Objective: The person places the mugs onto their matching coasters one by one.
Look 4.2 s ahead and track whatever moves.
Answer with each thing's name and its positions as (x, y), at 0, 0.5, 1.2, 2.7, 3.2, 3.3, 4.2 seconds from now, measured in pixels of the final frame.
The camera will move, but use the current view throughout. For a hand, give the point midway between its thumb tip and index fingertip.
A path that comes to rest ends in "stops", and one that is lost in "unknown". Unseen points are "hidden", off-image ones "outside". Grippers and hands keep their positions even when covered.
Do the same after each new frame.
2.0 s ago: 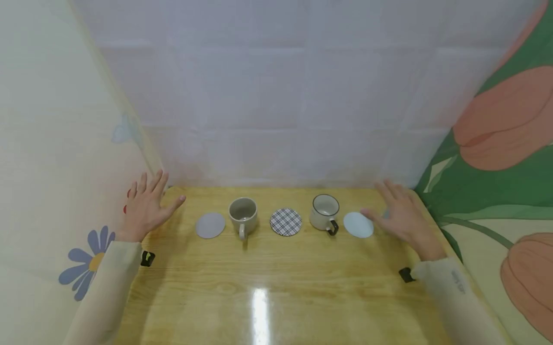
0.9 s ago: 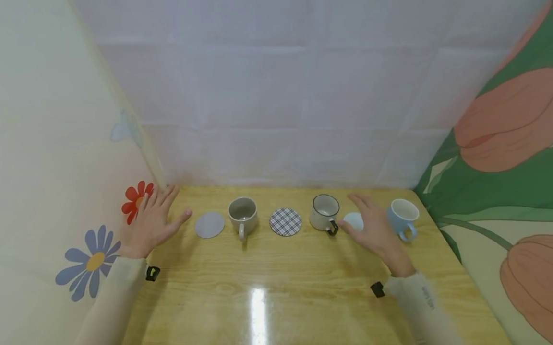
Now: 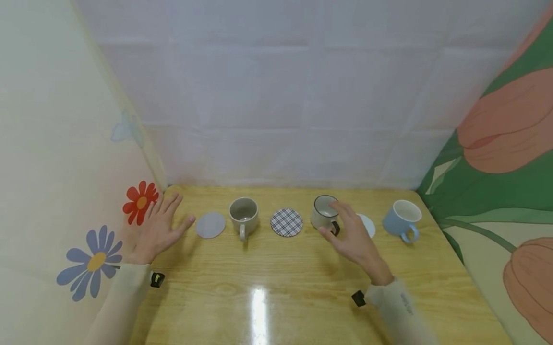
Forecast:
right hand: (329, 217) (319, 222) (310, 225) (288, 230) (284, 230) (283, 230) (277, 232)

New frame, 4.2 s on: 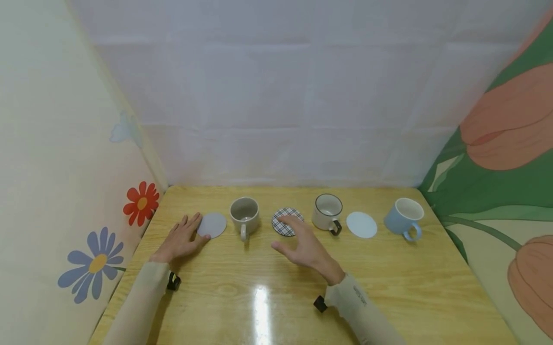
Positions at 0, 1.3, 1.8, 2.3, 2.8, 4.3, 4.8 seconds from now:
right hand: (278, 232) (262, 238) (257, 240) (254, 239) (250, 241) (240, 239) (239, 239)

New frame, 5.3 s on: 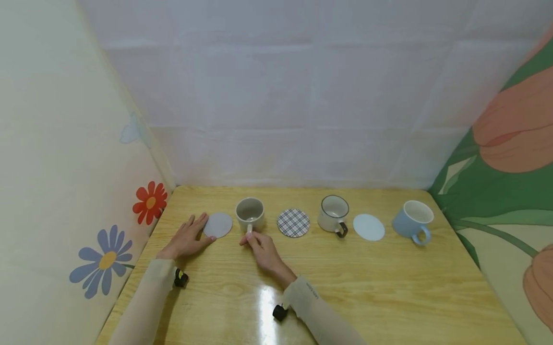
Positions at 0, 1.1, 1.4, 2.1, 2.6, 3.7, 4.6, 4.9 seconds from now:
gray-beige ceramic mug: (251, 214) (249, 211) (246, 211) (240, 208) (239, 207) (231, 203) (226, 202) (225, 201)
right hand: (247, 241) (251, 238) (249, 237) (246, 235) (243, 234) (238, 227) (232, 227) (231, 226)

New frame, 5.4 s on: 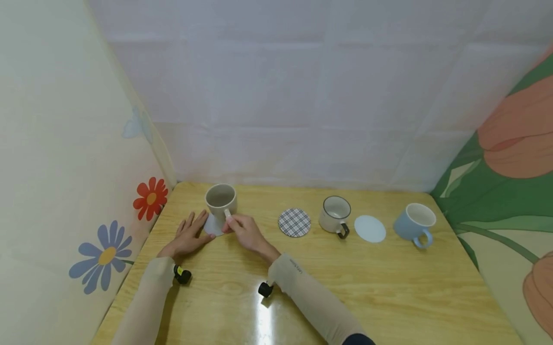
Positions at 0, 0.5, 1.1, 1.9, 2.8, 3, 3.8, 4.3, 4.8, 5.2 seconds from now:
gray-beige ceramic mug: (221, 201) (220, 203) (220, 204) (216, 207) (214, 209) stops
right hand: (228, 226) (227, 226) (225, 228) (223, 230) (221, 232) stops

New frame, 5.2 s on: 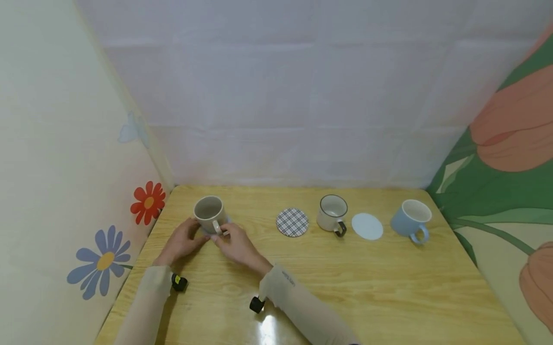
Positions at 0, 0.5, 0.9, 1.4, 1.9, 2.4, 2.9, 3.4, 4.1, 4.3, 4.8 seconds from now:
left hand: (210, 228) (206, 228) (199, 227) (197, 226) (197, 224) (199, 225) (203, 222) (213, 218) (227, 217) (230, 217) (238, 218)
right hand: (216, 236) (223, 236) (228, 235) (235, 236) (243, 235) (253, 234) (271, 227) (281, 227) (293, 228) (299, 226) (306, 227)

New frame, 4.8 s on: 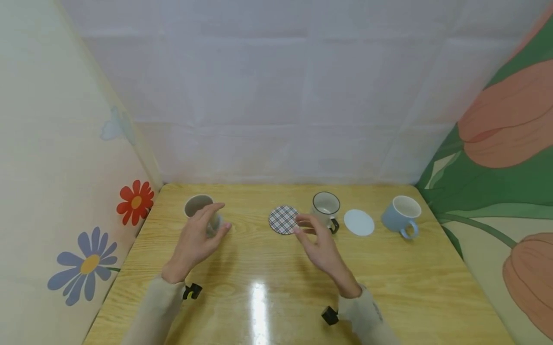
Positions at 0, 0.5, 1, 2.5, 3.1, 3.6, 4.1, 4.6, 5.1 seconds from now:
left hand: (230, 217) (240, 216) (249, 216) (268, 217) (272, 217) (275, 219) (279, 222) stops
right hand: (299, 225) (308, 223) (315, 224) (336, 218) (341, 217) (342, 218) (341, 221) (338, 225) (335, 226)

